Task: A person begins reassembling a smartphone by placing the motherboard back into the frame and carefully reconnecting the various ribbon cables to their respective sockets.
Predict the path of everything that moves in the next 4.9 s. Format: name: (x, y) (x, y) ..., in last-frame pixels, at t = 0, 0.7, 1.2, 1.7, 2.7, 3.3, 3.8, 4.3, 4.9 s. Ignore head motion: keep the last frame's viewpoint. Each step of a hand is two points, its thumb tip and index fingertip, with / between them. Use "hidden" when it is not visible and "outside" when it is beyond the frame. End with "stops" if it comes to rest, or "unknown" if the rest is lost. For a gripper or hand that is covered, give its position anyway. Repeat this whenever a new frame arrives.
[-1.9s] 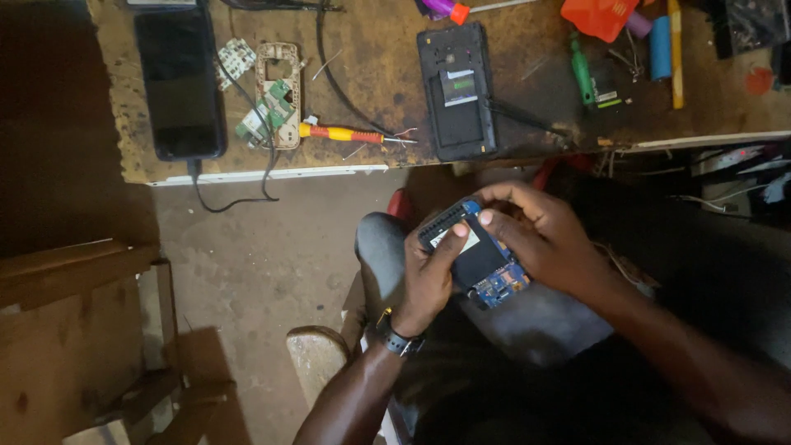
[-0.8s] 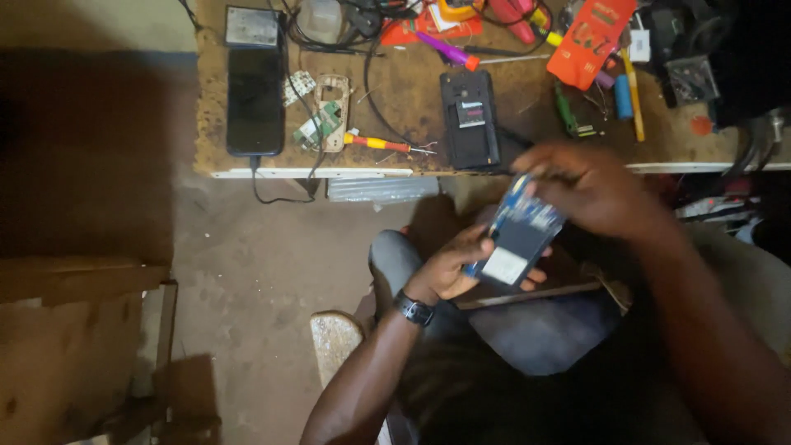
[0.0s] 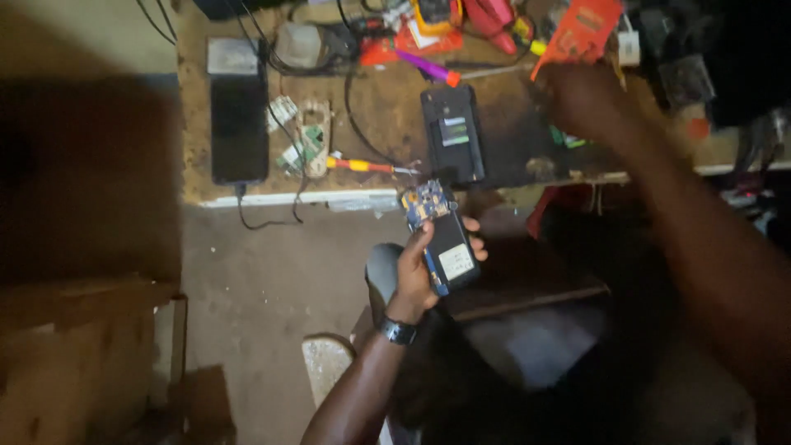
black phone battery with white label: (455, 129) (455, 129) (455, 129) (455, 129) (455, 129) (454, 114) (452, 112) (466, 69) (573, 184)
black plastic phone midframe: (452, 133) (452, 133) (457, 132) (457, 128) (402, 124) stops
black tweezers: (520, 135) (526, 103) stops
left hand: (429, 225)/(471, 224) (434, 227)/(467, 216) (435, 224)/(475, 222) (436, 224)/(470, 218) (414, 221)/(467, 216) (393, 223)/(470, 205) (395, 222)/(470, 207) (397, 222)/(480, 220) (404, 220)/(476, 206)
right hand: (547, 102)/(549, 88) (459, 162)/(454, 143) (475, 144)/(476, 127) (475, 141)/(484, 118) (461, 139)/(454, 101) (461, 147)/(453, 110) (459, 140)/(451, 110) (497, 70)/(475, 43) (576, 129)/(579, 149)

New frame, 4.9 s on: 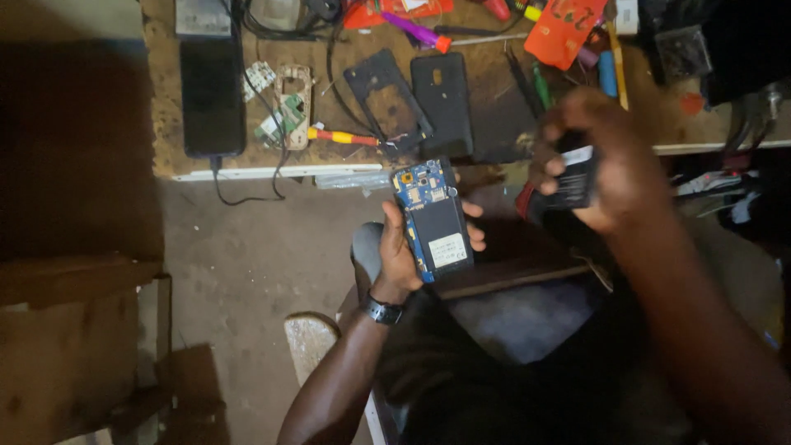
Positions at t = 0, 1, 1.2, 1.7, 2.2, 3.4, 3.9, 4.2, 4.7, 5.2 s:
opened smartphone with blue motherboard: (433, 220) (431, 226) (429, 223) (425, 218) (408, 211) (412, 213) (409, 215) (397, 209) stops
black phone battery with white label: (571, 176) (496, 214) (508, 193) (480, 187) (416, 236) (415, 222) (413, 226) (407, 221) stops
left hand: (385, 205)/(461, 191) (388, 216)/(458, 201) (379, 213)/(457, 197) (373, 215)/(450, 199) (356, 199)/(439, 180) (367, 200)/(437, 179) (357, 197)/(416, 179) (345, 199)/(417, 173) (347, 201)/(425, 181) (345, 201)/(422, 178)
right hand: (568, 109)/(570, 130) (464, 203)/(462, 191) (510, 136)/(487, 167) (513, 158)/(507, 170) (420, 280)/(410, 269) (427, 266)/(415, 249) (431, 246)/(424, 243) (441, 229)/(450, 220) (431, 254)/(430, 252) (431, 251)/(421, 256)

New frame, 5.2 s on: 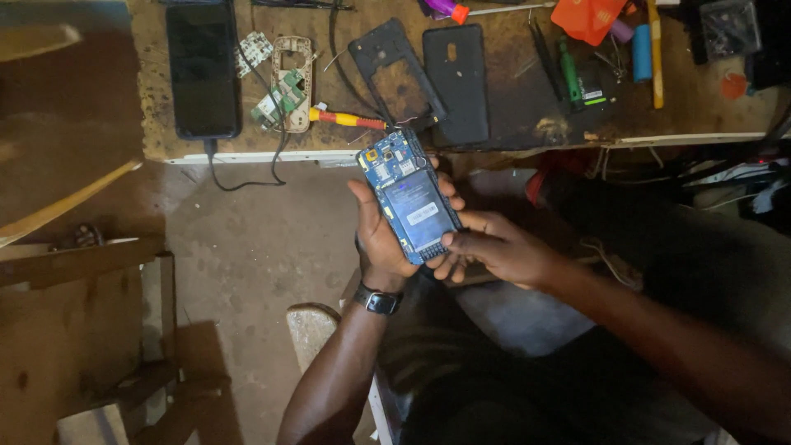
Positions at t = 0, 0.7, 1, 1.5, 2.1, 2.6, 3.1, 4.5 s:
opened smartphone with blue motherboard: (409, 197) (403, 194) (401, 192) (416, 186) (458, 184) stops
left hand: (351, 183)/(434, 161) (353, 185)/(446, 159) (351, 189)/(446, 154) (402, 196)/(440, 155) (467, 230)/(447, 162) (476, 232)/(449, 161) (478, 234)/(449, 159) (478, 222)/(440, 151)
right hand: (442, 240)/(430, 244) (441, 239)/(441, 249) (438, 235)/(442, 255) (470, 220)/(463, 220) (488, 210)/(476, 213) (489, 206)/(483, 204) (487, 209)/(485, 206) (489, 205)/(490, 212)

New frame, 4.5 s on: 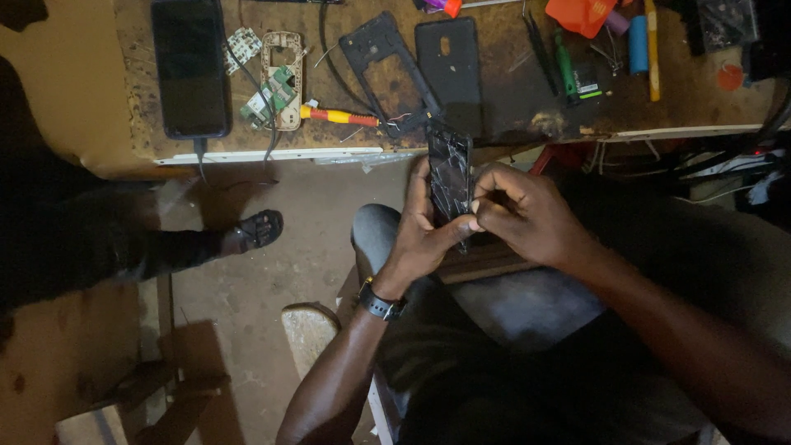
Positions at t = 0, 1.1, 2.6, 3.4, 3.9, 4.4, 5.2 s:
left hand: (469, 220)/(430, 148) (468, 218)/(431, 147) (473, 217)/(431, 145) (468, 233)/(459, 162) (471, 236)/(446, 164) (467, 229)/(439, 157) (472, 228)/(443, 155)

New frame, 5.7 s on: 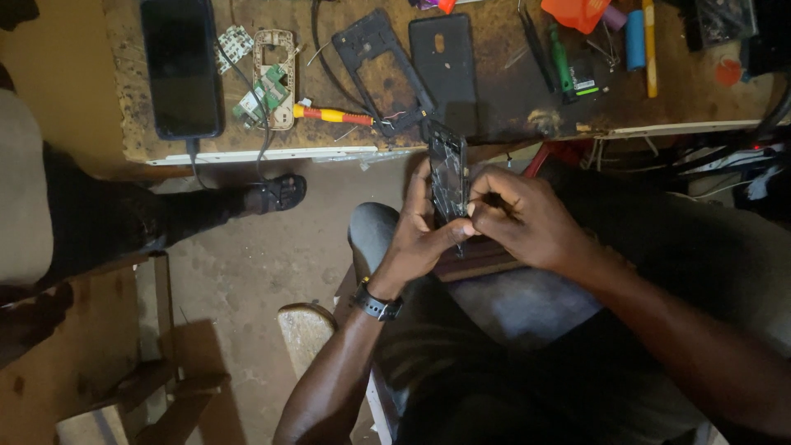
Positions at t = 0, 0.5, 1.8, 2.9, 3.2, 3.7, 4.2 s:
opened smartphone with blue motherboard: (449, 184) (449, 185) (421, 192) (411, 188) (427, 195) (418, 190) (403, 190)
black phone battery with white label: hidden hidden (431, 206) (419, 203) (445, 195) (524, 212) hidden
left hand: (469, 227)/(442, 156) (466, 226)/(439, 153) (396, 197)/(446, 173) (374, 184)/(440, 155) (398, 198)/(451, 164) (384, 194)/(460, 161) (361, 194)/(444, 154)
right hand: (474, 202)/(473, 206) (474, 207)/(472, 207) (460, 210)/(454, 213) (437, 247)/(420, 219) (472, 207)/(459, 181) (540, 185)/(534, 190) (609, 377)/(565, 440)

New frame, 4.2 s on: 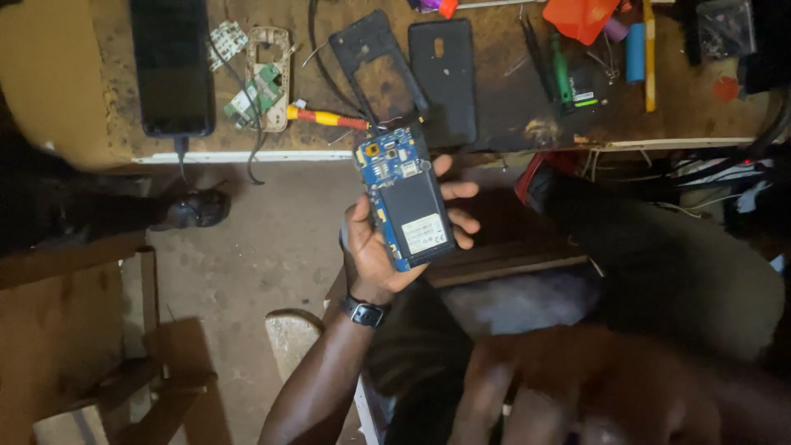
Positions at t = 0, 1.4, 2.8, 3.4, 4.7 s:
opened smartphone with blue motherboard: (405, 198) (407, 199) (409, 197) (413, 193) (453, 198)
black phone battery with white label: hidden (423, 233) (422, 214) (423, 211) hidden
left hand: (362, 201)/(448, 161) (368, 204)/(446, 162) (374, 201)/(440, 165) (379, 198)/(452, 166) (474, 238)/(449, 164)
right hand: (643, 436)/outside (446, 265)/(412, 228) (433, 250)/(437, 212) (432, 243)/(441, 204) (477, 225)/(470, 217)

